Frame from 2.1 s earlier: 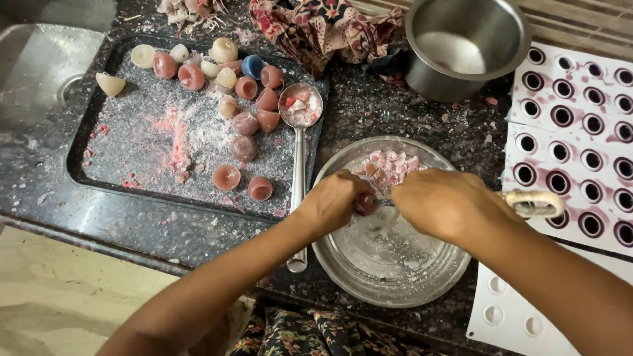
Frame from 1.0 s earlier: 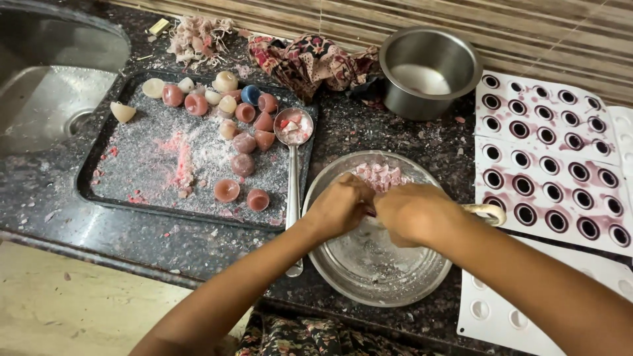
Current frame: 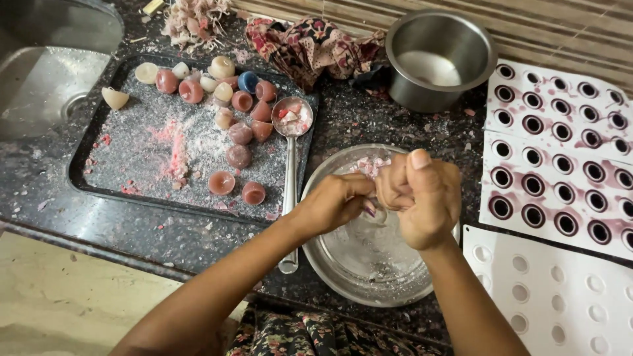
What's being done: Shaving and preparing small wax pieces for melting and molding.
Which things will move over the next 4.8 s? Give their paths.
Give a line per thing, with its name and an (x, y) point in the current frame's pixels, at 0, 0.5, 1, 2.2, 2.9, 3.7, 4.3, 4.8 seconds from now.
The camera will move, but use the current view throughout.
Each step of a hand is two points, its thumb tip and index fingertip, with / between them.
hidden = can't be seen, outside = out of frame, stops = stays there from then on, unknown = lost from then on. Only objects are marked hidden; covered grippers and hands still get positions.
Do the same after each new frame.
knife with cream handle: (388, 203) (385, 188) hidden (379, 228) (419, 235) (453, 268) (436, 226) (394, 226)
pink wax cup piece: (370, 207) (367, 197) (365, 202) (355, 206) (365, 207) (359, 215) (371, 222) (380, 257)
left hand: (363, 206)/(373, 202) (364, 195)/(376, 191) (361, 200)/(373, 192) (359, 226)/(357, 192) (350, 221)/(358, 202) (355, 221)/(358, 207) (365, 221)/(371, 218) (366, 246)/(376, 250)
right hand: (424, 159)/(411, 202) (410, 142)/(403, 183) (403, 150)/(398, 189) (411, 249)/(409, 271) (508, 222)/(481, 256) (486, 295)/(474, 284) (415, 266)/(435, 237) (381, 256)/(388, 257)

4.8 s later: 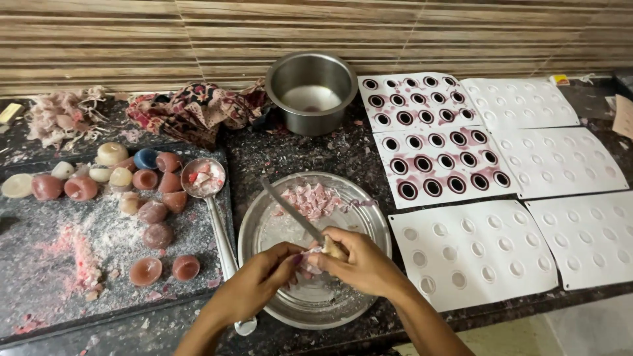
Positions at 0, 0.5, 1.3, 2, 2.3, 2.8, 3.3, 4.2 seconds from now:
knife with cream handle: (315, 232) (332, 230) (359, 247) (310, 226) (323, 219) (344, 223) (325, 252) (335, 266)
pink wax cup piece: (310, 262) (313, 267) (330, 284) (315, 247) (312, 242) (306, 242) (293, 254) hidden
left hand: (295, 258)/(307, 259) (291, 268)/(302, 274) (284, 291)/(313, 280) (273, 226)/(276, 203) (293, 247)/(291, 224) (270, 233)/(266, 206) (304, 257)/(274, 228) (327, 227)/(323, 213)
right hand: (312, 262)/(320, 262) (322, 265)/(319, 256) (347, 274)/(346, 271) (313, 253)/(315, 244) (325, 244)/(325, 235) (351, 240)/(346, 242) (336, 265)/(339, 254) (338, 279)/(329, 269)

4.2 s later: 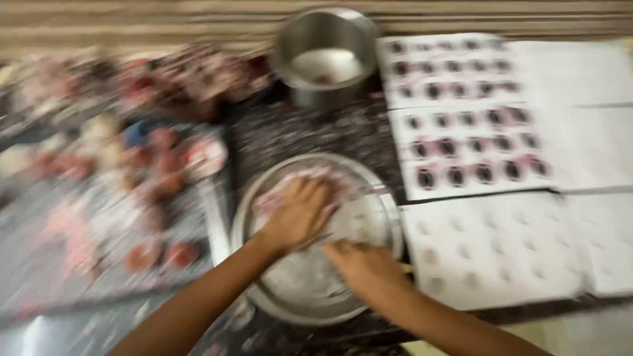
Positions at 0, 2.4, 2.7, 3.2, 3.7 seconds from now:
knife with cream handle: (341, 249) (365, 232) (362, 248) (336, 240) (339, 235)
pink wax cup piece: hidden hidden hidden (312, 230) (291, 249)
left hand: (336, 207)/(332, 191) (328, 250)/(330, 245) (354, 232)/(351, 230) (319, 221)/(322, 210) (299, 259)/(287, 247)
right hand: (343, 263)/(334, 252) (364, 257)/(362, 248) (368, 264)/(358, 248) (345, 252)/(345, 243) (353, 257)/(356, 250)

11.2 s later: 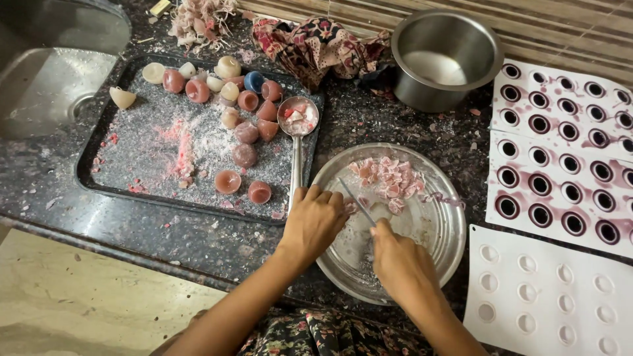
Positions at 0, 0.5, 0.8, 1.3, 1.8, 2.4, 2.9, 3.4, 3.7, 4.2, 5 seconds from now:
knife with cream handle: (369, 218) (367, 214) (368, 207) (366, 203) (384, 205) (365, 217) (365, 211) (360, 203) (373, 212) (403, 213) (384, 198)
left hand: (348, 216)/(334, 207) (391, 169)/(390, 153) (394, 179)/(397, 157) (388, 177)/(398, 153) (357, 199)/(333, 183) (357, 177)/(357, 163) (393, 174)/(392, 153) (391, 172)/(395, 153) (388, 161)/(384, 149) (364, 215)/(347, 197) (329, 195)/(329, 174)
right hand: (378, 238)/(381, 234) (375, 233)/(379, 221) (374, 228)/(377, 221) (381, 226)/(379, 220) (389, 229)/(392, 222) (374, 232)/(378, 236) (371, 230)/(374, 224) (374, 225)/(373, 218) (379, 224)/(382, 222) (412, 232)/(414, 236) (377, 208)/(382, 201)

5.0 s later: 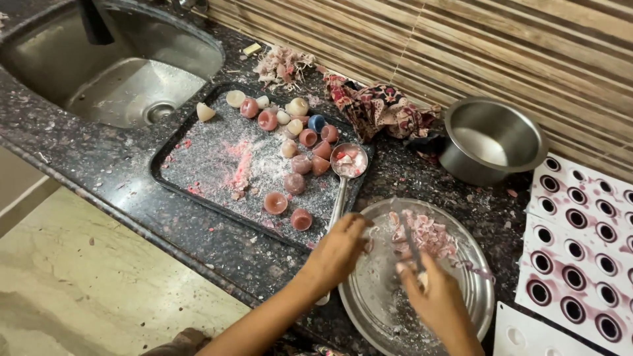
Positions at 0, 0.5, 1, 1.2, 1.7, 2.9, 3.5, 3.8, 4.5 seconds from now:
knife with cream handle: (416, 257) (424, 274) (484, 268) (463, 266) (450, 270) hidden hidden hidden hidden
steel ladle: (339, 203) (339, 203) (337, 203) (336, 203) (329, 207) (169, 310) (174, 304) (180, 311) (171, 312)
left hand: (365, 241)/(369, 223) (344, 240)/(345, 222) (338, 217)/(334, 210) (337, 201)/(327, 197) (329, 202)/(328, 205) outside outside outside outside
right hand: (405, 266)/(409, 261) (422, 284)/(420, 286) (472, 288)/(480, 274) (454, 286)/(458, 267) (372, 280)/(367, 263) (184, 318)/(183, 312) (185, 315)/(185, 312) (193, 318)/(189, 316) (177, 320)/(181, 315)

